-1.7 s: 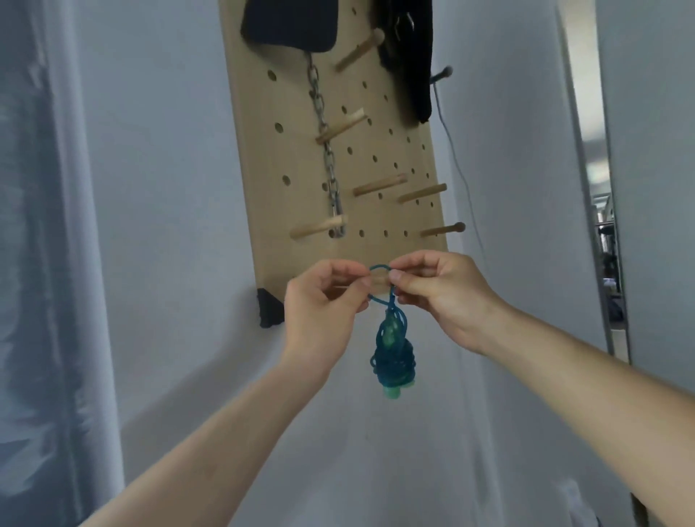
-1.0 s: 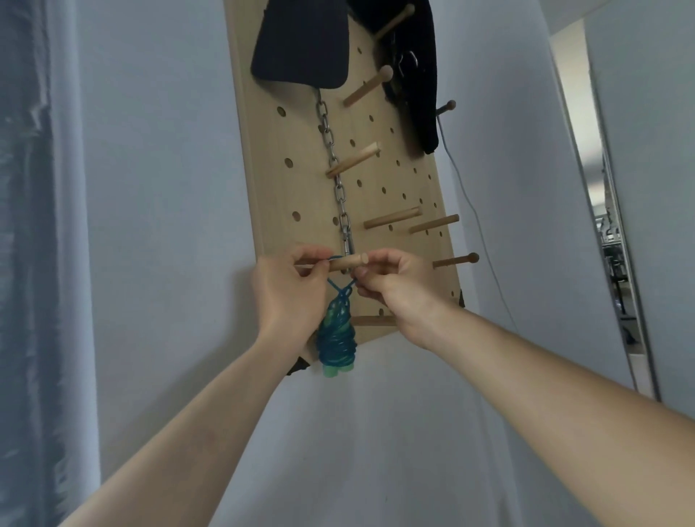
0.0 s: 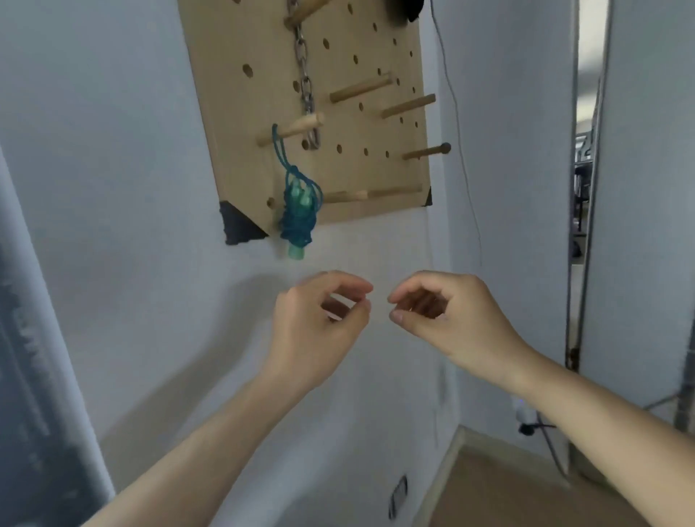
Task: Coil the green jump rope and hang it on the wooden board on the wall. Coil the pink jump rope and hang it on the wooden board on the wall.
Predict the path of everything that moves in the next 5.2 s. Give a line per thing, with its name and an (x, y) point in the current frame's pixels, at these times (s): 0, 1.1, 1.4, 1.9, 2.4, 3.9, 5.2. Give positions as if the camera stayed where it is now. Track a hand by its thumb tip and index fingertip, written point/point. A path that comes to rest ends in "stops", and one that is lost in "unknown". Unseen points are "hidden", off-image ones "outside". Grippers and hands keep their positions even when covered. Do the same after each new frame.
left hand: (364, 304)/(373, 291) outside outside outside (532, 505)/(532, 513) (505, 468)/(506, 473) outside/(566, 521)
right hand: (391, 317)/(389, 308) outside outside outside outside outside outside

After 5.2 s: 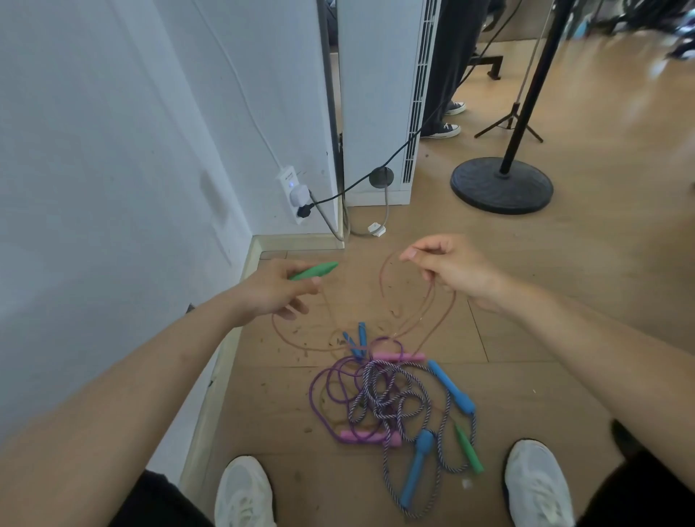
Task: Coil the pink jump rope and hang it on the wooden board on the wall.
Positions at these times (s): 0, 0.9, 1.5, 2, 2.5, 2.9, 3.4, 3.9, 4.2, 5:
pink jump rope with green handles: (353, 315) (375, 315) (357, 277) (355, 289) (382, 292) (354, 265) (337, 278) (382, 311) (391, 297) (390, 297)
left hand: (320, 283)/(323, 268) (296, 246)/(312, 224) (344, 249)/(345, 257) (298, 259)/(295, 254) (380, 287)/(381, 280) (318, 237)/(317, 243) (263, 231)/(263, 236) (312, 259)/(337, 255) (376, 302)/(394, 292) (401, 344)/(390, 331)
right hand: (408, 252)/(400, 258) (446, 272)/(426, 260) (413, 281)/(399, 268) (421, 284)/(415, 291) (393, 282)/(386, 290) (412, 287)/(406, 300) (451, 323)/(452, 324) (423, 289)/(414, 295) (404, 281)/(396, 269) (386, 281)/(380, 272)

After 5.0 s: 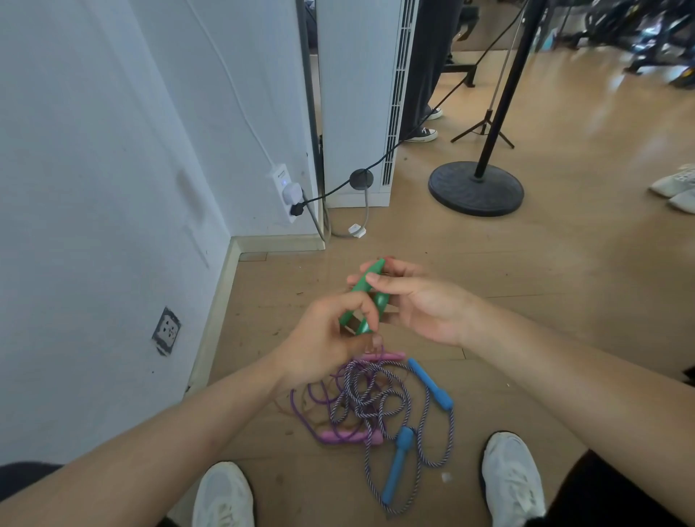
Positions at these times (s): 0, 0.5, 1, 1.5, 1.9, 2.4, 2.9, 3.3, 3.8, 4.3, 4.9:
pink jump rope with green handles: (369, 296) (370, 288) (387, 314) (366, 314) (368, 287) (383, 255) (382, 268) (381, 312) (377, 319) (378, 324) (396, 269)
left hand: (381, 341)/(370, 329) (385, 315)/(347, 309) (334, 276)/(332, 270) (355, 281)/(340, 295) (329, 257)/(336, 271) (352, 286)/(348, 292) (356, 308)/(352, 313) (349, 314)/(354, 304) (360, 299)/(361, 292) (356, 304)/(361, 300) (360, 316)/(365, 313)
right hand: (366, 280)/(360, 271) (358, 282)/(345, 289) (369, 311)/(367, 319) (367, 335)/(356, 328) (367, 309)/(359, 300) (374, 266)/(362, 257) (375, 293)/(381, 290) (384, 337)/(396, 324) (378, 329)/(384, 317) (387, 335)/(380, 331) (394, 281)/(387, 249)

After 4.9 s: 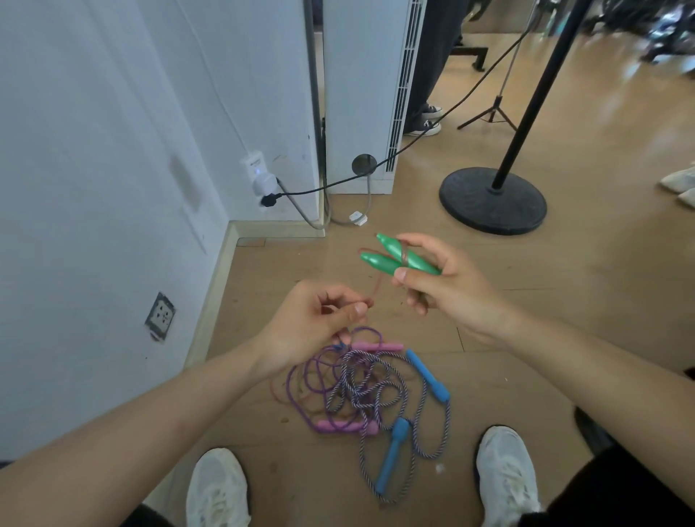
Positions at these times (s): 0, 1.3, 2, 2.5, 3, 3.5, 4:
pink jump rope with green handles: (400, 261) (367, 336) (403, 260) (372, 322) (368, 317) (373, 280) (328, 231)
left hand: (360, 309)/(365, 306) (338, 287)/(337, 275) (341, 332)/(345, 325) (363, 293)/(356, 291) (372, 333)/(385, 281) (374, 298)/(380, 261) (334, 245)/(320, 216)
right hand: (397, 274)/(391, 240) (375, 348)/(349, 317) (405, 276)/(406, 250) (372, 338)/(366, 311) (366, 301)/(366, 290) (372, 265)/(352, 266) (385, 299)/(386, 300)

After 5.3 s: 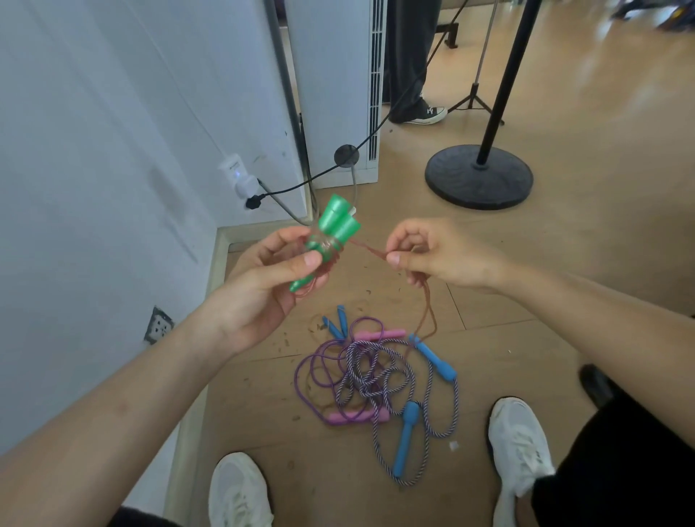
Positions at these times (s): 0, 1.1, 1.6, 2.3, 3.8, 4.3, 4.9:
pink jump rope with green handles: (327, 239) (338, 321) (342, 262) (313, 280) (313, 255) (354, 309) (359, 309)
left hand: (324, 266)/(317, 233) (331, 336)/(349, 308) (336, 284)/(332, 254) (326, 296)/(316, 266) (314, 267)/(292, 242) (342, 326)/(354, 292) (352, 330)/(372, 287)
right hand: (391, 259)/(391, 255) (392, 271)/(383, 269) (399, 262)/(394, 261) (378, 296)/(373, 294) (372, 311)/(370, 306) (385, 274)/(377, 264) (387, 242)/(381, 226)

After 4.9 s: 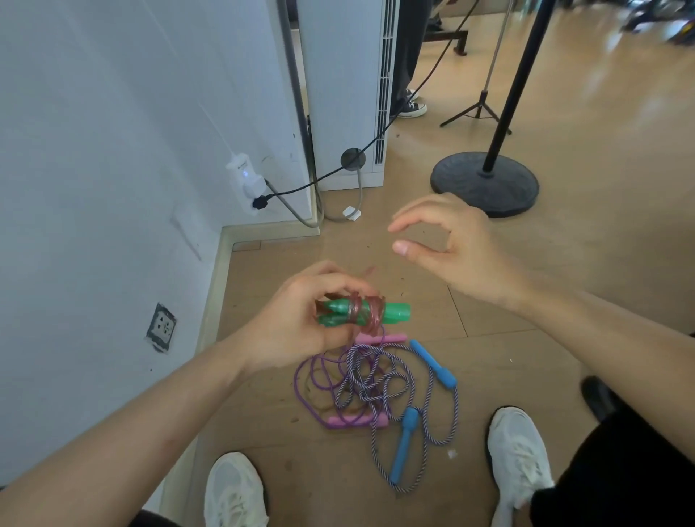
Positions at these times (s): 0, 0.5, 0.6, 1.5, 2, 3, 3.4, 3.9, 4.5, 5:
pink jump rope with green handles: (365, 313) (365, 285) (366, 285) (377, 272) (382, 270) (387, 280) (384, 288) (382, 289) (385, 292) (376, 290)
left hand: (357, 334)/(378, 292) (362, 299)/(349, 261) (365, 293)/(351, 265) (352, 296)/(354, 281) (333, 269)/(333, 254) (319, 248)/(323, 229) (319, 256)/(322, 225) (339, 279)/(342, 260) (346, 280)/(349, 250) (341, 294)/(346, 274)
right hand: (395, 247)/(390, 231) (356, 311)/(344, 261) (358, 307)/(347, 271) (372, 296)/(384, 265) (364, 270)/(360, 261) (372, 257)/(353, 267) (367, 265)/(342, 278) (365, 266)/(342, 281) (369, 270)/(345, 289) (368, 293)/(353, 274)

